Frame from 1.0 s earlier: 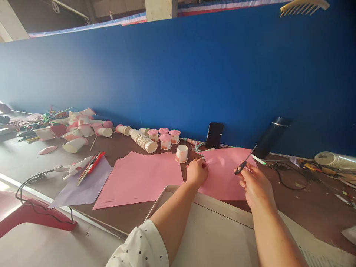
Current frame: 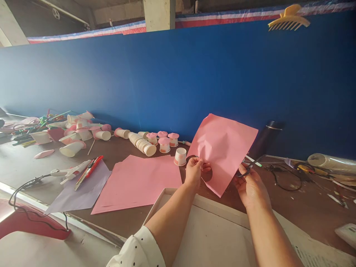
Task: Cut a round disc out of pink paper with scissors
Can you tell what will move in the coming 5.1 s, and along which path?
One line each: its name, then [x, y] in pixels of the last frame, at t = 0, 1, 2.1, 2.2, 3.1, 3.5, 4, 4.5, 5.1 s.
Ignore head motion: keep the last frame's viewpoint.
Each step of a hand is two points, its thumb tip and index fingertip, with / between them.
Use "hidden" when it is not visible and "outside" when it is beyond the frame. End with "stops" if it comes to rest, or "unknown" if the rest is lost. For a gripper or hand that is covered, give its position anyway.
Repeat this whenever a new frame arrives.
pink paper sheet with cut-outs: [224, 151] [226, 148] [212, 144] [213, 143] [221, 154] [219, 156] [216, 145] [204, 146] [191, 142]
black-handled scissors: [250, 166] [251, 165] [250, 163] [251, 163] [260, 162] [256, 162] [251, 163] [251, 162] [239, 165]
left hand: [206, 155]/[200, 161] [211, 159]/[203, 162] [213, 158]/[211, 166] [214, 159]/[211, 165] [204, 162]/[204, 161] [205, 157]/[209, 158] [212, 161]/[210, 160] [205, 155]/[202, 154] unknown
right hand: [238, 164]/[242, 163] [238, 164]/[243, 163] [237, 164]/[242, 162] [236, 165]/[242, 161] [243, 166]/[252, 160] [239, 167]/[246, 160] [236, 167]/[242, 160] [237, 166]/[243, 161] [232, 163]/[230, 164]

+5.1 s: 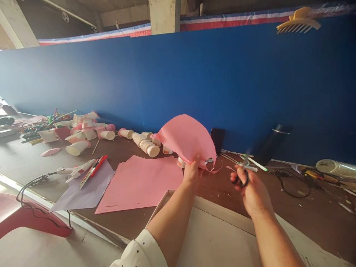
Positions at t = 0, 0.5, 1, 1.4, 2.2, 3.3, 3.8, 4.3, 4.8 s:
pink paper sheet with cut-outs: [195, 144] [184, 139] [194, 143] [201, 146] [201, 149] stops
black-handled scissors: [244, 169] [216, 174] [229, 168] stops
right hand: [237, 167]/[235, 167] [218, 173]/[211, 178] [227, 167]/[218, 168] [223, 168]/[217, 169] [223, 167]/[216, 168] [222, 168]/[215, 169] stops

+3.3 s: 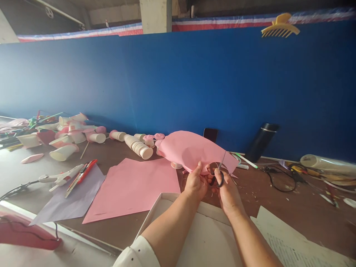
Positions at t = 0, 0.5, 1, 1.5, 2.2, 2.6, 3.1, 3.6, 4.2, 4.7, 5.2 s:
left hand: [202, 158]/[209, 168] [202, 158]/[210, 168] [202, 158]/[210, 169] [201, 158]/[209, 169] [201, 159]/[210, 169] [202, 158]/[209, 168] [203, 159]/[204, 163] [203, 158]/[203, 162] [204, 160]/[204, 165] [203, 158]/[202, 162] [201, 156]/[199, 158]
right hand: [214, 168]/[208, 169] [215, 167]/[209, 170] [215, 167]/[208, 170] [214, 167]/[209, 171] [214, 169]/[210, 174] [214, 169]/[210, 171] [218, 168]/[214, 169] [219, 167]/[216, 166] [222, 167]/[218, 165] [220, 167]/[217, 166] [218, 168]/[215, 167]

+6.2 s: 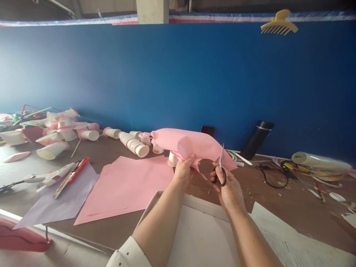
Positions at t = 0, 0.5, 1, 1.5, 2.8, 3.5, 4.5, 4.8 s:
pink paper sheet with cut-outs: [192, 145] [192, 144] [192, 143] [191, 145] [189, 145] [189, 144] [186, 150] [185, 148]
black-handled scissors: [220, 165] [221, 164] [222, 164] [222, 164] [220, 165] [219, 165] [212, 169] [211, 169]
left hand: [196, 152]/[193, 153] [196, 152]/[193, 151] [197, 152]/[193, 150] [196, 153]/[193, 151] [194, 152]/[187, 148] [192, 150]/[186, 148] [190, 147]/[192, 146] [189, 146]/[192, 146]
right hand: [216, 166]/[212, 164] [218, 165]/[214, 164] [221, 164]/[215, 163] [219, 164]/[214, 164] [216, 166]/[213, 167] [215, 167]/[212, 165] [207, 171]/[204, 168] [206, 171]/[203, 170]

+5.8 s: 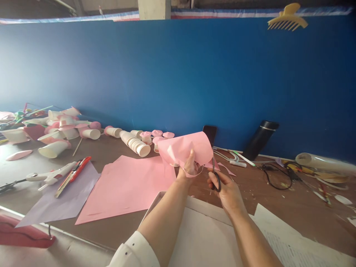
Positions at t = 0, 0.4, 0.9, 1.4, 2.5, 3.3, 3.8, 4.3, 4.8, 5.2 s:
left hand: [195, 148]/[194, 145] [190, 147]/[190, 145] [189, 148]/[187, 144] [188, 148]/[187, 145] [185, 147]/[183, 143] stops

